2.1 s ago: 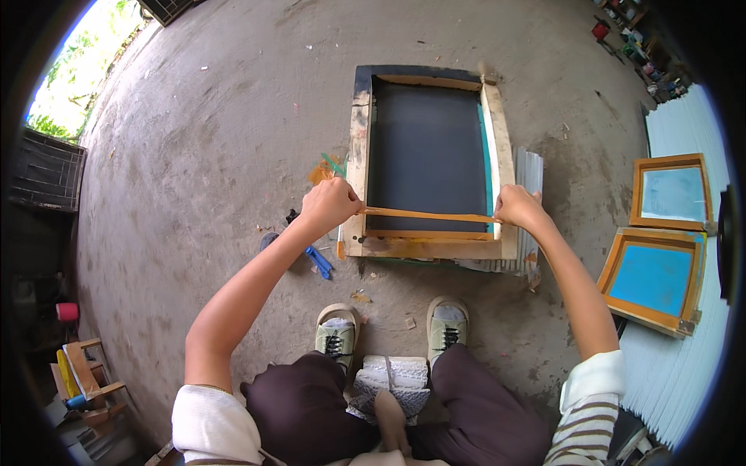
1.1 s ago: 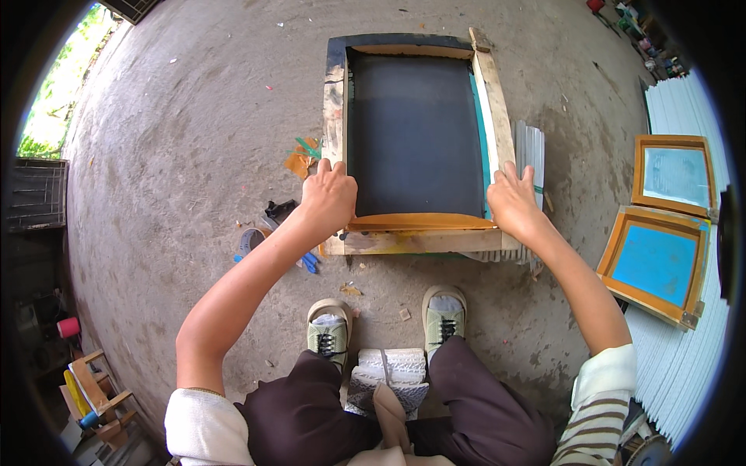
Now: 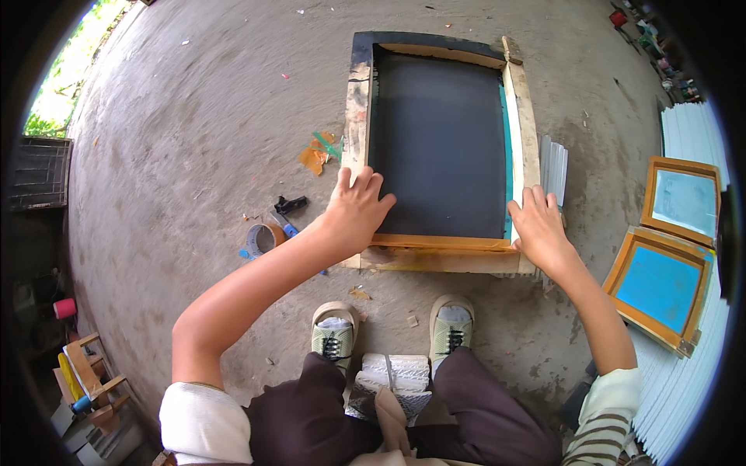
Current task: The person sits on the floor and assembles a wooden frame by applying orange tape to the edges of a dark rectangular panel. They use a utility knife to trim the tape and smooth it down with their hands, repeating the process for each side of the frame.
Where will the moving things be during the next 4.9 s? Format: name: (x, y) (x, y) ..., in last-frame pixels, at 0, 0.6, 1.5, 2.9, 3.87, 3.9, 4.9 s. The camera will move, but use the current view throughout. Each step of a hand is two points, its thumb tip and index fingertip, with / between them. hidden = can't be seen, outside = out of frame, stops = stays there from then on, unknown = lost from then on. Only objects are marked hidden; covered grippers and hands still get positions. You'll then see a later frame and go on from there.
strip of orange tape: (443, 242) (445, 244) (442, 242) (501, 254) (443, 254) (442, 253) (438, 257)
left hand: (367, 233)/(384, 196) (368, 272)/(392, 228) (365, 276)/(383, 232) (509, 262)/(495, 245) (359, 240)/(360, 230) (358, 239)/(360, 230) (345, 258)/(359, 249)
right hand: (519, 234)/(515, 211) (502, 267)/(497, 213) (512, 280)/(512, 254) (511, 285)/(531, 235) (521, 252)/(523, 247) (521, 252)/(523, 248) (517, 269)/(512, 259)

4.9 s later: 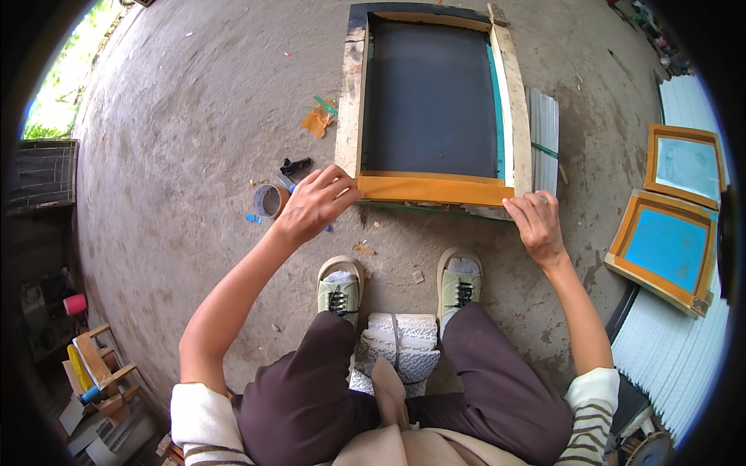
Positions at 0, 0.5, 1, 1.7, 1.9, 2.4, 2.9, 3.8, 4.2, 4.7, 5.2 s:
left hand: (345, 203)/(358, 192) (340, 227)/(356, 197) (339, 231)/(357, 196) (365, 196)/(335, 174) (351, 179)/(333, 170) (358, 182)/(339, 172) (369, 171)/(342, 168) (498, 198)/(494, 193) (469, 229)/(487, 184) (236, 236)/(228, 210) (298, 175)/(296, 159)
right hand: (517, 212)/(510, 200) (373, 217)/(366, 181) (498, 219)/(503, 185) (486, 201)/(485, 177) (397, 194)/(392, 181) (364, 190)/(367, 184) (386, 207)/(387, 170) (520, 191)/(525, 166) (523, 190)/(527, 164) (505, 155)/(501, 125) (422, 171)/(413, 164)

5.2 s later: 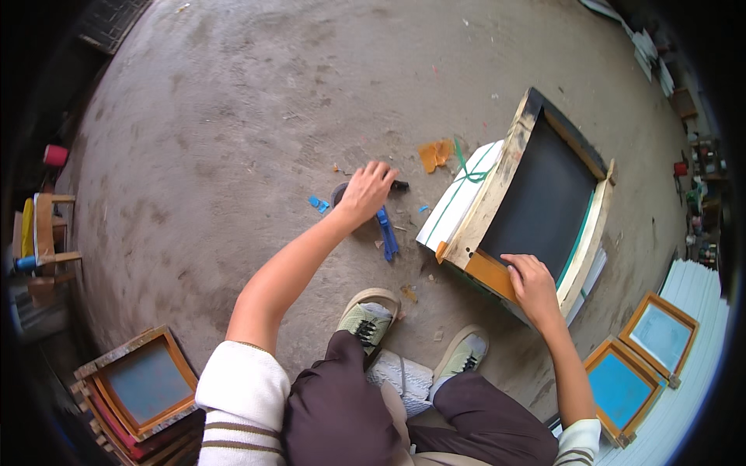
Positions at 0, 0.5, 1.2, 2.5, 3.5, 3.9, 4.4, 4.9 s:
small black cloth: (397, 186) (462, 206) (538, 302) (521, 286) (549, 299) (463, 250) hidden hidden
left hand: (385, 189)/(392, 173) (457, 209)/(458, 198) (469, 209)/(461, 187) (467, 202)/(464, 182) (468, 204)/(464, 185) (473, 208)/(469, 183) (467, 206)/(462, 182) (460, 202)/(451, 183)
right hand: (513, 268)/(508, 258) (487, 245)/(503, 215) (511, 314)/(533, 301) (495, 305)/(516, 287) (534, 319)/(546, 302) (474, 254)/(474, 248) (491, 270)/(491, 266) (528, 310)/(533, 306)

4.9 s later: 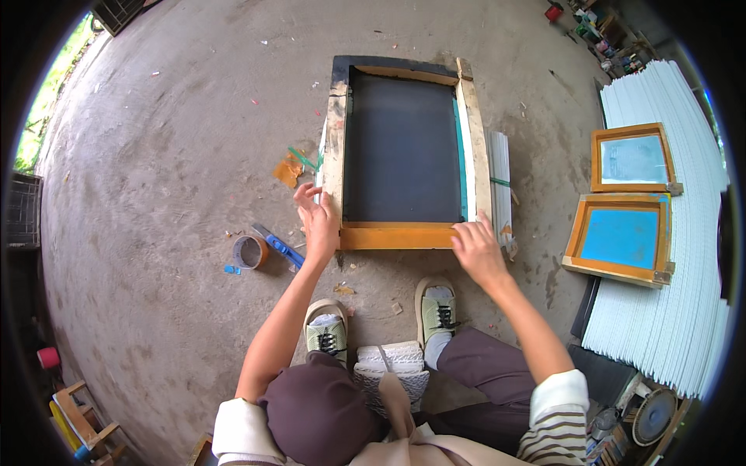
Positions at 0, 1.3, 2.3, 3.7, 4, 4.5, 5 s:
wooden frame with dark screen: (404, 151) (407, 144) outside (417, 167) stops
strip of orange tape: (399, 238) (406, 223) (580, 167) (514, 164) (510, 156) stops
left hand: (324, 193)/(310, 184) (295, 225)/(279, 214) (439, 134)/(334, 97) (366, 193)/(355, 155) (484, 192)/(486, 153) (471, 236)/(492, 227) (380, 202)/(376, 196)
right hand: (455, 236)/(457, 229) (419, 220)/(415, 197) (508, 147)/(497, 135) (504, 180)/(510, 167) (504, 181)/(510, 171) unknown

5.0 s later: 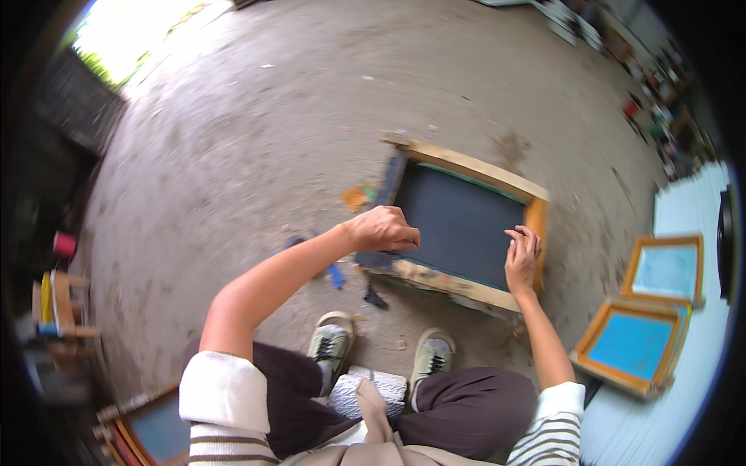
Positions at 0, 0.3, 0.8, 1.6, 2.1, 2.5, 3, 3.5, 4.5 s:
roll of orange tape: (296, 243) (296, 243) (304, 258) (468, 251) (500, 238) (492, 234) (488, 220) (476, 203) (440, 216)
left hand: (411, 247)/(411, 242) (281, 251)/(275, 244) (311, 274)/(308, 266) (408, 299)/(424, 313) (466, 344)/(454, 269) (457, 299)/(430, 274) (431, 276)/(420, 274) (430, 257)/(425, 243) (440, 244)/(428, 230)
right hand: (513, 243)/(509, 232) (389, 234)/(383, 224) (387, 258)/(375, 239) (540, 262)/(497, 245) (553, 311)/(543, 284) (525, 292)/(521, 276) (507, 281)/(510, 278) (517, 266)/(500, 239) (453, 243)/(439, 244)

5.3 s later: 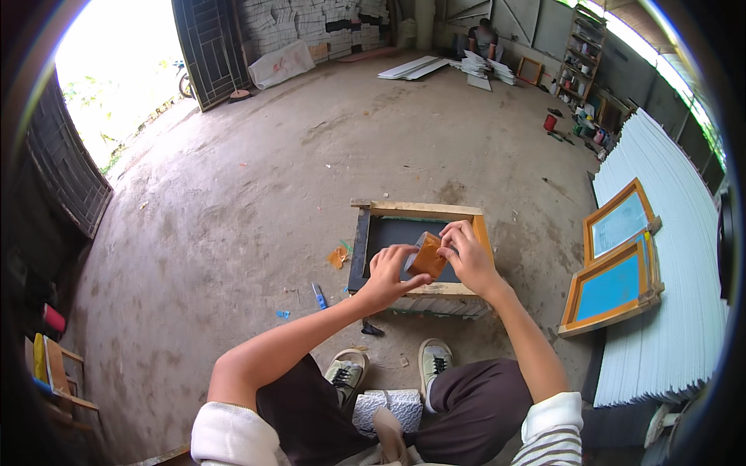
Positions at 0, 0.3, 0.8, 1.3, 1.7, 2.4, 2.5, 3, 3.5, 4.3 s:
roll of orange tape: (427, 256) (407, 267) (408, 283) (386, 243) (370, 259) (312, 255) (309, 256) (310, 269) (314, 267) (318, 268)
left hand: (423, 276)/(415, 248) (415, 276)/(402, 268) (411, 308)/(408, 285) (395, 259)/(384, 253) (352, 224)/(350, 249) (326, 240)/(308, 254) (320, 241)/(302, 254) (324, 257)/(309, 268) (331, 256)/(315, 265) (333, 257)/(318, 267)
right hand: (443, 247)/(449, 244) (435, 244)/(440, 244) (436, 248)/(442, 244) (457, 225)/(464, 225) (484, 229)/(485, 236) (525, 248)/(524, 253) (520, 245)/(518, 248) (489, 290)/(516, 275) (488, 294)/(507, 287) (488, 295)/(506, 290)

